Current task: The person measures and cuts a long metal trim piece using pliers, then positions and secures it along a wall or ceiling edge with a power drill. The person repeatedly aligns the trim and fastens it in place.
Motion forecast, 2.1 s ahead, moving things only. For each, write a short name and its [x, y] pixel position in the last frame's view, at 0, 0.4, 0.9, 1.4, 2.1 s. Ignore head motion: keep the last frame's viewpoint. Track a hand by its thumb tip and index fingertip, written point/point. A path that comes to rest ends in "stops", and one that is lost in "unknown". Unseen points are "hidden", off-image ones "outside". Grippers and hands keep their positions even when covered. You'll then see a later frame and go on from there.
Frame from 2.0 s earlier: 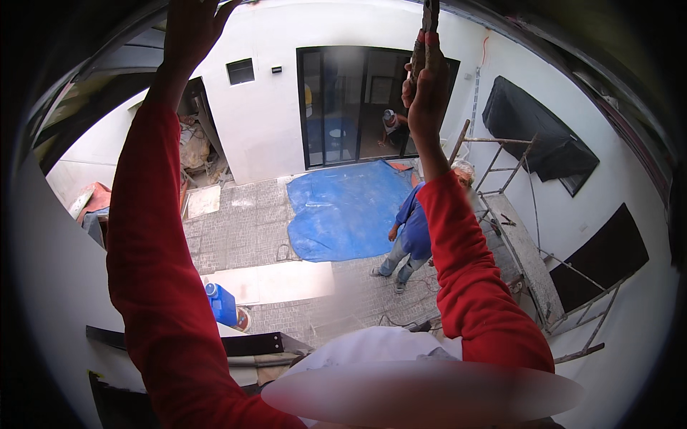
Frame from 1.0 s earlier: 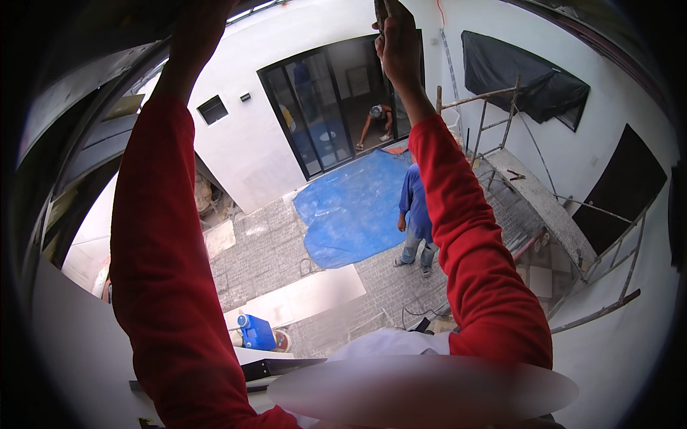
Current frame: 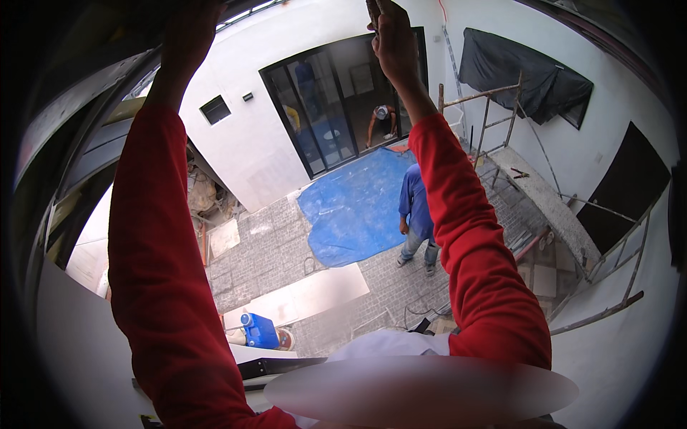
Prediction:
metal pliers: [374, 11] [378, 13] [385, 21] [393, 19] [389, 13]
left hand: [215, 9]/outside [216, 10]/outside [216, 8]/outside outside outside
right hand: [386, 12]/outside [389, 21]/[387, 5] [393, 22]/[387, 21] [404, 24]/[396, 17] [394, 27]/[395, 11]

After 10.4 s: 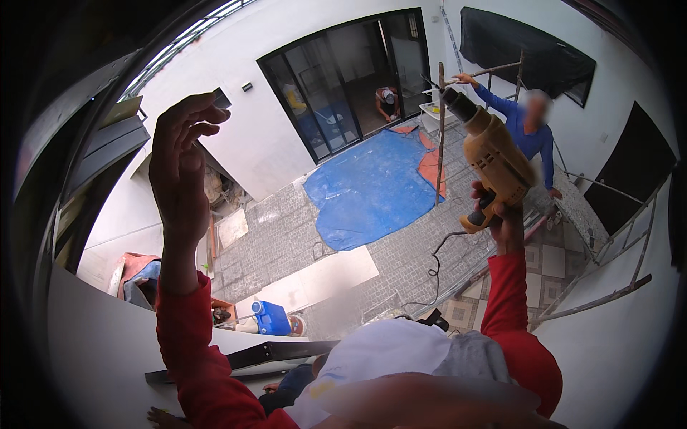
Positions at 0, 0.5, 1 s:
yellow corded power drill: [495, 159] [394, 54] [373, 31]
right hand: [496, 206]/[488, 170] [417, 75]/[377, 66] [393, 49]/[357, 41]

